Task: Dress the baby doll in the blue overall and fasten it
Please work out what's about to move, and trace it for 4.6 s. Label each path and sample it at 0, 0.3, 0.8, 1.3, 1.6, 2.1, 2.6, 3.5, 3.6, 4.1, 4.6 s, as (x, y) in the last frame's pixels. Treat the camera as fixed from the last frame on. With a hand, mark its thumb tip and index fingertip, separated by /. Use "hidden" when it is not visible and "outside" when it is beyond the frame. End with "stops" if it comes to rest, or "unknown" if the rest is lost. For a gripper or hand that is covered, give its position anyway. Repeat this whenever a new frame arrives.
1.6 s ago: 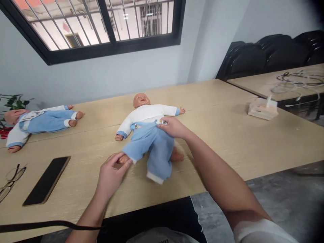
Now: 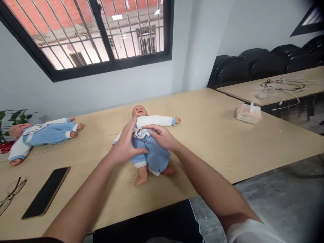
baby doll in white top: (146, 128) (145, 128) (141, 129) (140, 131) (139, 131) (140, 132) (137, 133) (140, 131) stops
blue doll overall: (151, 150) (150, 150) (147, 147) (147, 144) (148, 145) (147, 146) (153, 157) (152, 156) (152, 155) (155, 150) (151, 145)
left hand: (146, 149)/(139, 124) (148, 138)/(146, 141) (147, 147)/(144, 144) (150, 147)/(146, 141) (146, 147)/(147, 144) (146, 146)/(147, 138) (152, 164)/(148, 167) (149, 155)/(147, 141) (147, 152)/(146, 144) (150, 151)/(153, 153) (152, 153)/(155, 142)
right hand: (149, 131)/(142, 128) (151, 133)/(149, 132) (151, 131)/(151, 132) (150, 136)/(149, 136) (151, 136)/(151, 138) (159, 149)/(162, 144) (161, 137)/(160, 144) (156, 139)/(161, 125) (156, 138)/(162, 125) (156, 138)/(162, 126) (157, 136)/(161, 130)

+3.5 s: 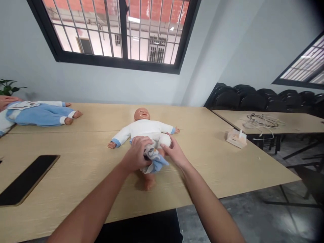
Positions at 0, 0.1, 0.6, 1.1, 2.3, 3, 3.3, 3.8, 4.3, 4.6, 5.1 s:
baby doll in white top: (145, 132) (145, 132) (146, 133) (146, 133) (147, 134) (147, 134) (146, 135) (147, 136) (149, 139) (151, 142) (149, 144)
blue doll overall: (154, 159) (155, 159) (158, 154) (154, 148) (157, 147) (159, 150) (157, 152) (154, 146) (156, 148) (156, 152) (149, 156)
left hand: (151, 157)/(152, 144) (149, 155)/(150, 147) (153, 154)/(156, 156) (155, 156)/(159, 147) (168, 171)/(176, 164) (145, 148)/(145, 146) (146, 154)/(142, 155) (151, 163)/(148, 162) (141, 142)/(140, 146) (142, 141)/(140, 145) (133, 167)/(127, 155)
right hand: (161, 143)/(165, 132) (161, 143)/(166, 132) (160, 143)/(166, 133) (162, 141)/(164, 136) (171, 134)/(169, 136) (181, 168)/(182, 159) (160, 186)/(158, 168) (175, 158)/(169, 155) (181, 178)/(176, 169) (169, 201)/(169, 184) (155, 195)/(152, 185)

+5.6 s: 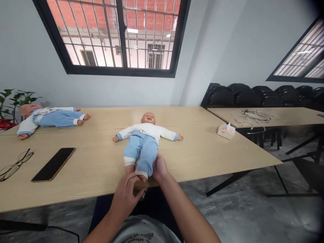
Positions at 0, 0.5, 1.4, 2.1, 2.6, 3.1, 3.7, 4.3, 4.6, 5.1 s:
blue doll overall: (142, 148) (139, 148) (144, 150) (149, 149) (147, 148) (147, 147) (146, 146) (145, 145) (145, 145) (140, 142)
left hand: (142, 187)/(140, 181) (132, 175)/(128, 166) (158, 184)/(159, 177) (135, 133)/(135, 131) (128, 131)/(127, 128) (129, 133)/(127, 132) (129, 134)/(130, 131) (131, 134)/(131, 132) (132, 138)/(132, 133) (126, 132)/(125, 130)
right hand: (152, 150)/(146, 151) (148, 150)/(149, 151) (152, 148)/(160, 136) (143, 135)/(143, 133) (139, 133)/(135, 130) (140, 129)/(135, 129) (141, 131)/(140, 129) (131, 121)/(130, 123) (128, 133)/(123, 133) (136, 122)/(130, 121)

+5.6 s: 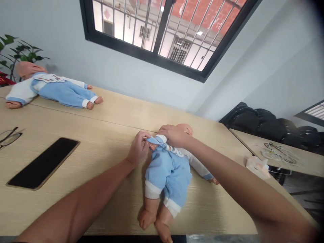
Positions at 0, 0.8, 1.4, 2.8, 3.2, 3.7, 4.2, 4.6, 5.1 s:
baby doll in white top: (172, 158) (171, 158) (171, 157) (170, 153) (169, 155) (168, 156) (170, 156) (180, 157) (195, 164)
left hand: (148, 139)/(149, 136) (148, 140)/(151, 137) (149, 138)/(150, 135) (141, 134)/(143, 137) (140, 136)/(142, 137) (142, 141)/(141, 139) (143, 143)/(141, 142) (166, 141)/(165, 137) (189, 164)/(188, 161)
right hand: (165, 138)/(157, 137) (169, 141)/(167, 144) (151, 137)/(158, 140) (168, 127)/(172, 131) (163, 137)/(171, 141) (179, 141)/(178, 147) (189, 162)/(187, 162) (190, 167)/(188, 161) (191, 168)/(189, 168)

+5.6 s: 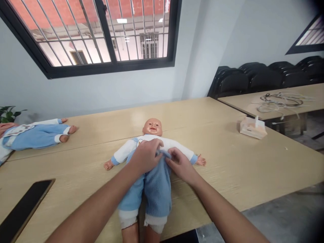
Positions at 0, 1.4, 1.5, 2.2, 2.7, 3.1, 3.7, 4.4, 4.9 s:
blue doll overall: (148, 179) (150, 187) (151, 189) (152, 193) (155, 198) (154, 202) (152, 212) (148, 215) (150, 212)
left hand: (159, 152)/(162, 148) (150, 161)/(152, 162) (149, 163)/(152, 164) (146, 169)/(149, 167) (142, 172)/(146, 173) (145, 178)/(149, 177) (137, 179)/(141, 184) (138, 177)/(140, 186) (138, 171)/(144, 170)
right hand: (166, 157)/(169, 157) (167, 161)/(158, 163) (168, 160)/(158, 153) (166, 183)/(167, 180) (172, 178)/(169, 181) (164, 182)/(163, 183) (164, 199)/(155, 193) (148, 189)/(154, 187) (149, 183)/(148, 184)

